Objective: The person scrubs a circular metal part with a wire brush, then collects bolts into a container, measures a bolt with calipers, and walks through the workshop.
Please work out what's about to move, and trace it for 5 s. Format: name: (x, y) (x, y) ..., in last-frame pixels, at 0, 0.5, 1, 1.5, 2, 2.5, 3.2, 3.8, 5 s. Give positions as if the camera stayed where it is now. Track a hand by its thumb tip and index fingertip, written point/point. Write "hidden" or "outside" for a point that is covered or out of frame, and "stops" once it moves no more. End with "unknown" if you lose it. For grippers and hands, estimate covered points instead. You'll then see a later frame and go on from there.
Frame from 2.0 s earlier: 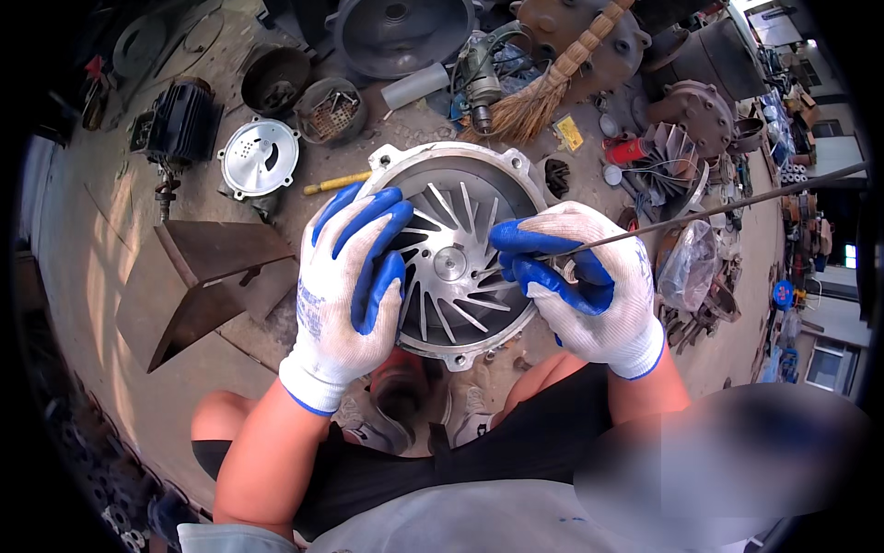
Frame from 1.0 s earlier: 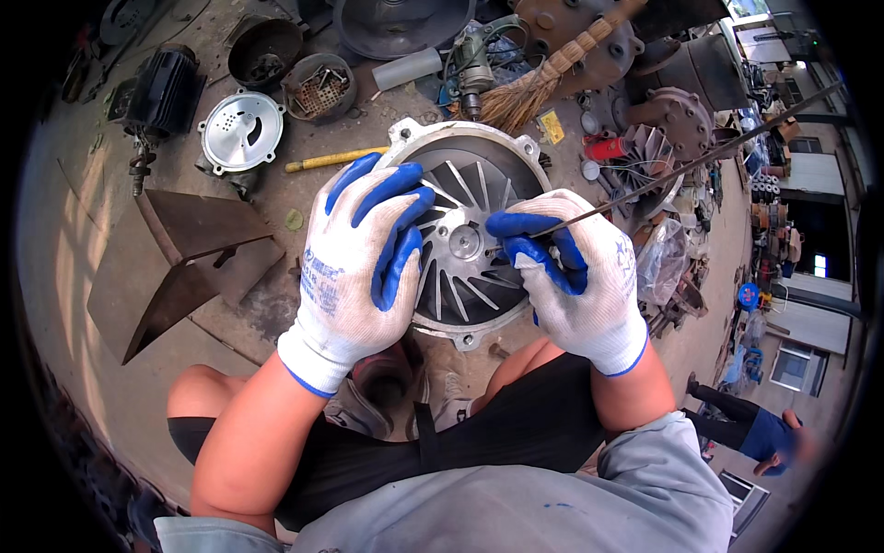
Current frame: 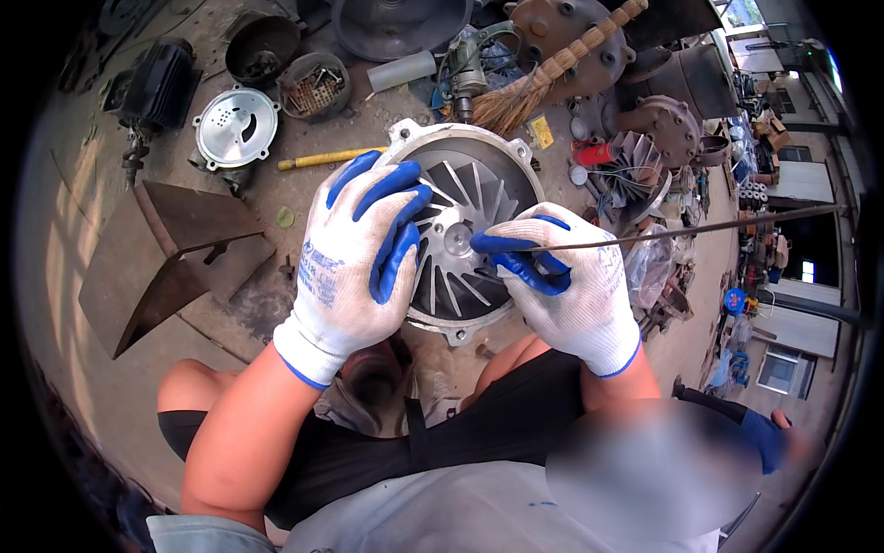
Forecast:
long thin metal rod: (649, 236) (655, 276) (667, 292) (668, 271) (649, 253) (668, 235) (665, 216) (669, 260) (658, 280)
left hand: (395, 236)/(419, 191) (411, 241)/(421, 187) (404, 242)/(420, 191) (395, 236)/(420, 192) (392, 237)/(418, 190) (397, 235)/(419, 191) (410, 221)/(421, 196) (383, 173)/(378, 113) (399, 184)/(401, 134)
right hand: (502, 265)/(486, 236) (518, 275)/(501, 240) (523, 278)/(513, 243) (537, 268)/(534, 233) (505, 273)/(490, 236) (539, 254)/(534, 224) (618, 221)/(601, 183) (518, 274)/(518, 233) (531, 280)/(530, 246)

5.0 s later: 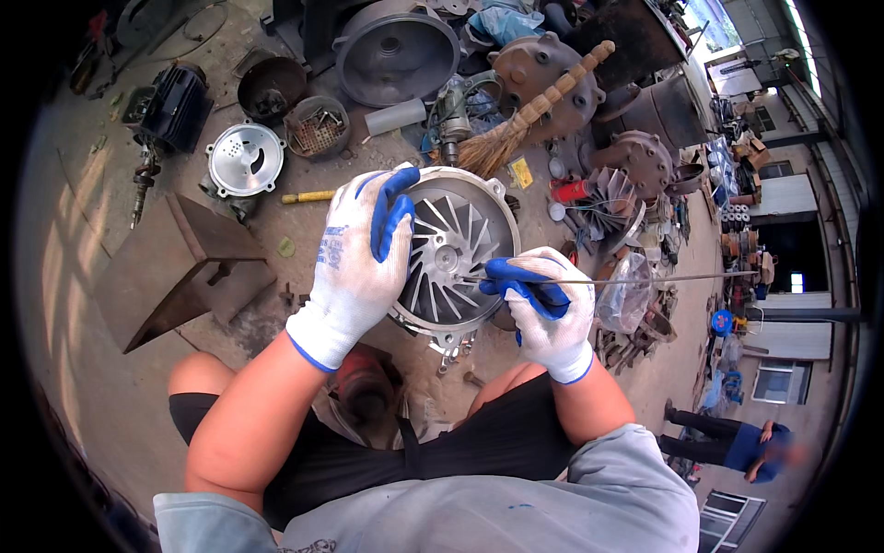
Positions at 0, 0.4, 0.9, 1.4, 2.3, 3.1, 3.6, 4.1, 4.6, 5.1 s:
long thin metal rod: (610, 282) (605, 259) (609, 268) (582, 308) (627, 286) (603, 286) (576, 332) (612, 299) (570, 318) (601, 290)
left hand: (401, 213)/(404, 174) (447, 267)/(454, 242) (334, 175)/(350, 125) (347, 161)/(353, 110) (434, 234)/(432, 166) (364, 179)/(368, 127) (401, 189)/(395, 135) (416, 204)/(413, 140) (409, 196)/(404, 139) (413, 186)/(406, 133)
right hand: (506, 290)/(504, 261) (539, 269)/(530, 236) (498, 292)/(488, 260) (484, 303)/(466, 269) (526, 283)/(523, 254) (488, 294)/(480, 261) (480, 299)/(464, 274) (519, 294)/(513, 264) (474, 299)/(459, 272) (512, 291)/(503, 262)

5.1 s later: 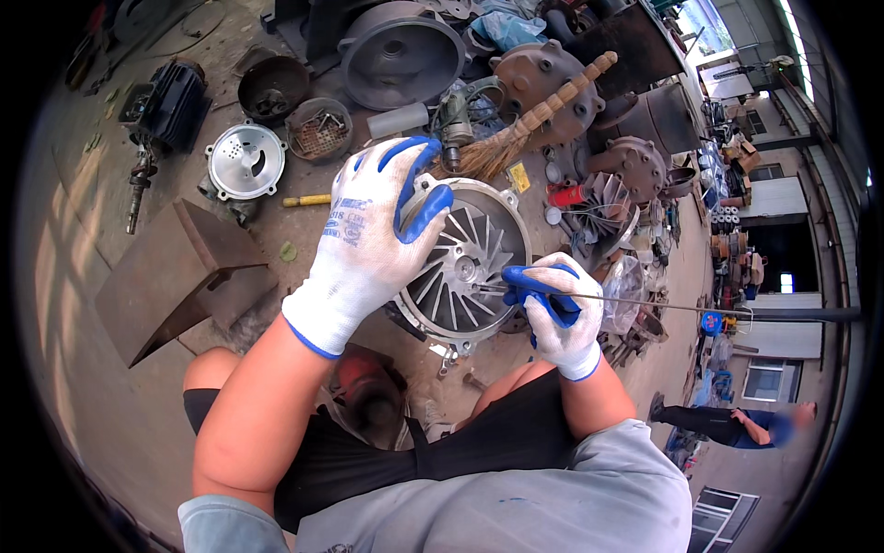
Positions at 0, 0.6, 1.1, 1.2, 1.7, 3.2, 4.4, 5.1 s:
long thin metal rod: (610, 299) (649, 324) (606, 293) (589, 314) (628, 308) (588, 308) (627, 328) (614, 306)
left hand: (435, 198)/(429, 145) (428, 191)/(418, 137) (425, 190)/(416, 133) (421, 187)/(413, 131) (432, 194)/(422, 137) (416, 188)/(408, 130) (409, 185)/(400, 126) (413, 179)/(408, 121)
right hand: (526, 300)/(519, 272) (552, 303)/(547, 277) (500, 297)/(488, 270) (491, 304)/(477, 274) (529, 305)/(523, 273) (500, 303)/(485, 275) (529, 305)/(522, 276) (507, 303)/(496, 274)

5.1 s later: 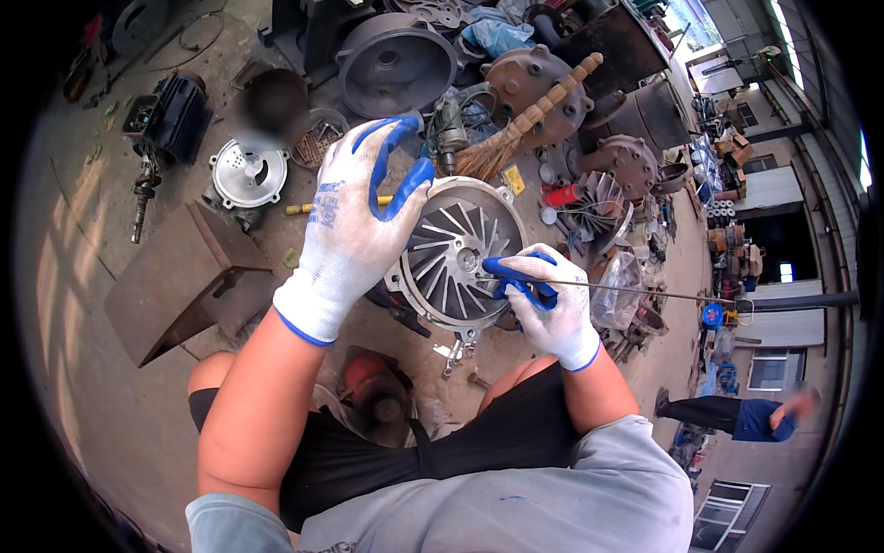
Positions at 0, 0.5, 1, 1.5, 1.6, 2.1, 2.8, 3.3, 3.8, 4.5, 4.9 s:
long thin metal rod: (608, 288) (610, 304) (606, 305) (629, 231) (607, 235) (568, 249) (619, 255) (600, 251) (589, 229) (586, 264) (506, 206)
left hand: (414, 176)/(408, 124) (416, 175)/(408, 121) (416, 178)/(408, 123) (412, 203)/(438, 174) (389, 184)/(418, 135) (426, 231)/(453, 186) (440, 235)/(463, 197) (432, 236)/(459, 196) (425, 233)/(457, 196) stops
right hand: (507, 291)/(495, 262) (518, 289)/(512, 262) (540, 281)/(538, 252) (532, 238)/(527, 207) (512, 249)/(506, 214) (468, 257)/(458, 228) (523, 241)/(522, 210) (496, 250)/(485, 224) (486, 254)/(474, 224) (481, 259)/(468, 233) (469, 246)/(462, 217)

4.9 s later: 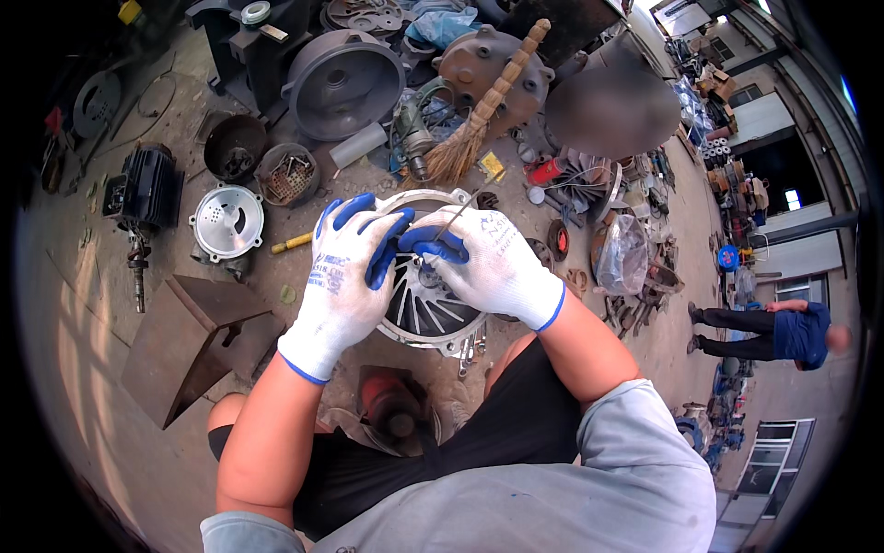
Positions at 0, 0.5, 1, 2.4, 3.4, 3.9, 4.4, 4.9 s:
long thin metal rod: (459, 212) (450, 216) (512, 157) (586, 188) (507, 228) (581, 256) (487, 226) (522, 247)
left hand: (387, 261)/(403, 213) (388, 263)/(404, 213) (391, 258)/(407, 212) (309, 226)/(313, 193) (367, 255)/(382, 208) (399, 257)/(416, 213) (386, 261)/(405, 214) (395, 265)/(409, 219)
right hand: (430, 261)/(415, 234) (425, 254)/(418, 226) (461, 219)/(455, 194) (492, 220)/(478, 188) (427, 277)/(410, 248) (486, 247)/(482, 220) (442, 255)/(431, 231) (431, 278)/(413, 255)

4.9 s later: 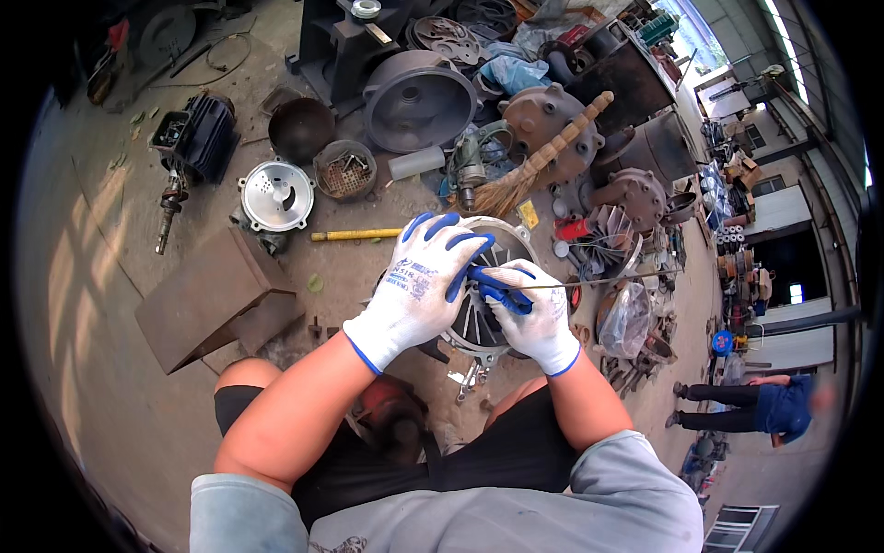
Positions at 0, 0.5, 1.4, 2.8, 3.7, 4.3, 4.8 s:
long thin metal rod: (573, 283) (573, 276) (578, 287) (604, 276) (527, 280) (595, 262) (548, 274)
left hand: (459, 277)/(485, 239) (460, 278)/(480, 242) (459, 279)/(481, 242) (455, 273)/(480, 240) (447, 270)/(478, 238) stops
right hand: (490, 295)/(482, 271) (484, 295)/(478, 269) (492, 295)/(483, 269) (526, 279)/(524, 254) (483, 294)/(467, 269) (503, 286)/(496, 259) (475, 294)/(466, 269)

